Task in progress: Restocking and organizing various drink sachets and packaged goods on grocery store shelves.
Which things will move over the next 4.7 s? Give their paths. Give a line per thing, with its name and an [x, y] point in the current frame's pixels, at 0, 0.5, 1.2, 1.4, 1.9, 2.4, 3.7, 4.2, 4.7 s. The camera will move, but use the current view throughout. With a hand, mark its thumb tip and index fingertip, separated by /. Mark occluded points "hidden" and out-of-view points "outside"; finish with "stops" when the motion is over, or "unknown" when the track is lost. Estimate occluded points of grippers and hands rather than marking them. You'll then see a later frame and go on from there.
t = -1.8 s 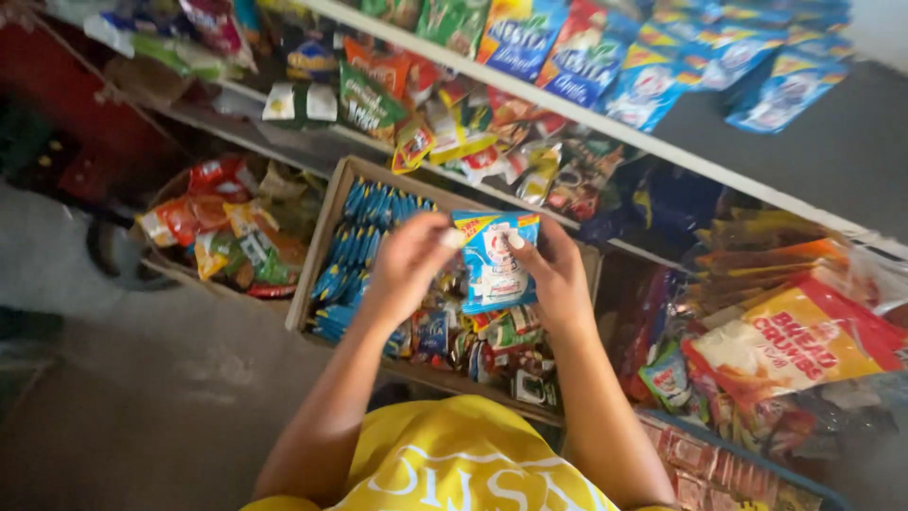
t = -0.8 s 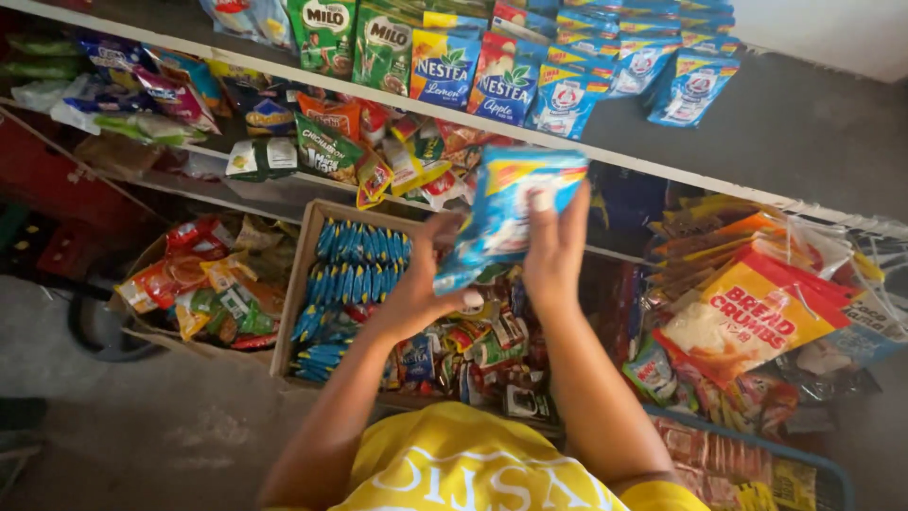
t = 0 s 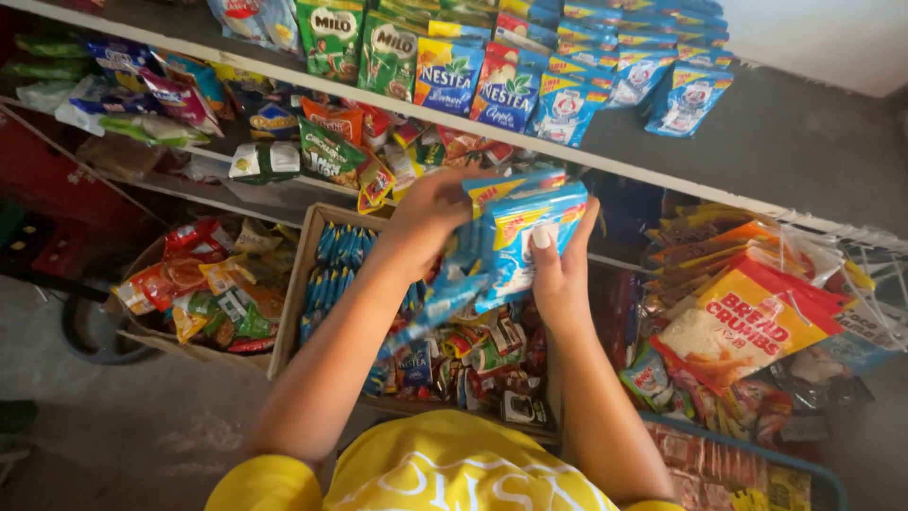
strip of blue Bear Brand milk sachets: [522, 238] [511, 233] [501, 256] [503, 255] [558, 250] [532, 262] [591, 264] [592, 250] [642, 276]
left hand: [475, 206]/[489, 181] [468, 242]/[466, 181] [436, 202]/[454, 186] [454, 184]/[477, 171] [453, 281]/[436, 219] [447, 206]/[453, 197] [455, 230]/[449, 215] [472, 221]/[484, 196] [460, 246]/[510, 212]
right hand: [537, 226]/[567, 188] [509, 237]/[545, 162] [565, 258]/[538, 205] [540, 268]/[544, 190] [618, 248]/[590, 186] [636, 242]/[597, 220] [678, 259]/[633, 257] [670, 235]/[624, 248] [640, 287]/[605, 281]

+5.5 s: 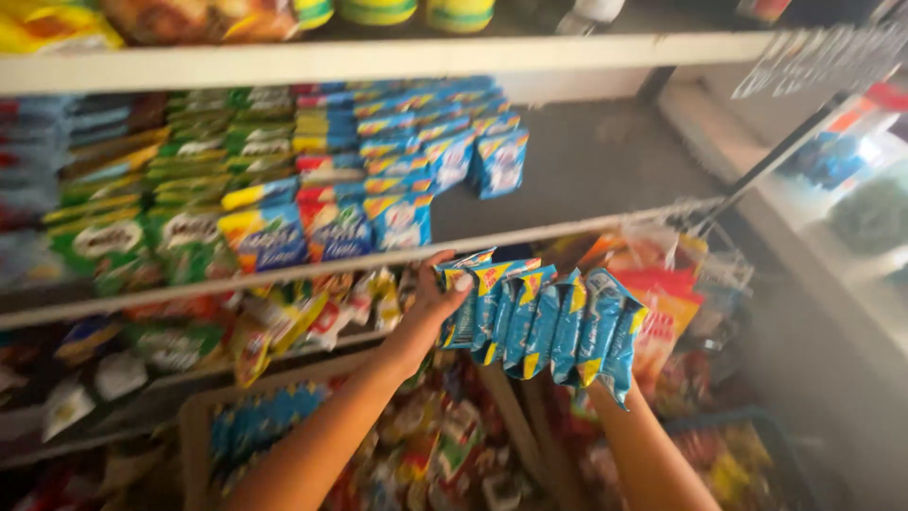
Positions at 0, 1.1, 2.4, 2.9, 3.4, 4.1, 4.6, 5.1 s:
strip of blue Bear Brand milk sachets: [539, 319] [638, 131] [596, 112] [444, 228] stops
strip of blue Bear Brand milk sachets: outside outside outside outside outside outside [291, 507] outside
left hand: [461, 282]/[451, 250] [547, 103]/[547, 91] [551, 187]/[550, 129] [552, 212]/[544, 157] [363, 507]/[356, 485] outside [369, 476]/[384, 478] [313, 437]/[304, 409]
right hand: [648, 270]/[613, 254] [587, 233]/[576, 185] [555, 112]/[537, 121] [591, 144]/[570, 145] [453, 394]/[436, 376] [412, 476]/[394, 468] outside [375, 409]/[377, 382]

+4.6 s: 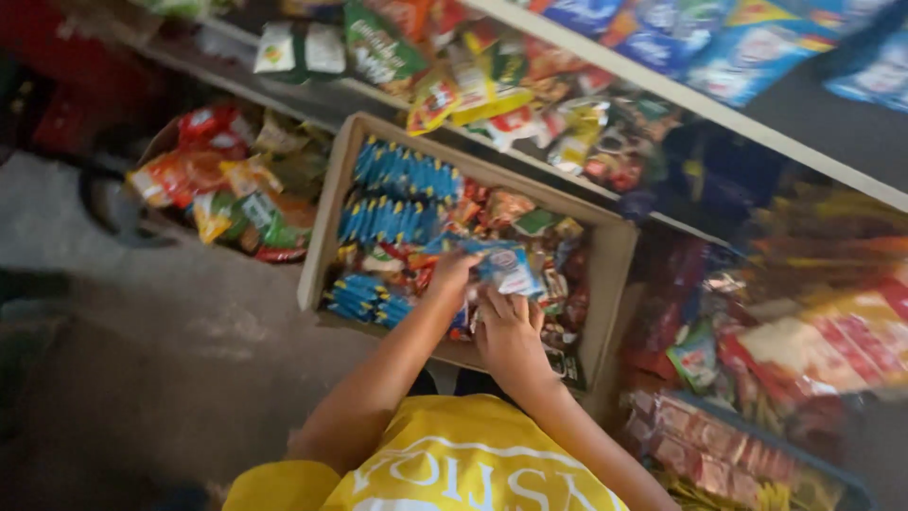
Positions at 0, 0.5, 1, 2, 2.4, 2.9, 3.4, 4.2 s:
strip of blue Bear Brand milk sachets: [499, 267] [608, 257] [693, 214] [725, 213] [592, 231] [734, 232] [628, 240] [691, 253]
left hand: [471, 248]/[477, 256] [543, 209]/[546, 170] [598, 227]/[622, 185] [555, 217]/[547, 196] [578, 194]/[594, 166] [532, 291]/[543, 186] [537, 179]/[549, 149] [516, 206]/[524, 183]
right hand: [491, 327]/[492, 301] [645, 231]/[655, 198] [740, 174]/[762, 166] [838, 230]/[826, 190] [625, 233]/[665, 186] [756, 239]/[763, 191] [663, 262]/[685, 208] [819, 316]/[788, 228]

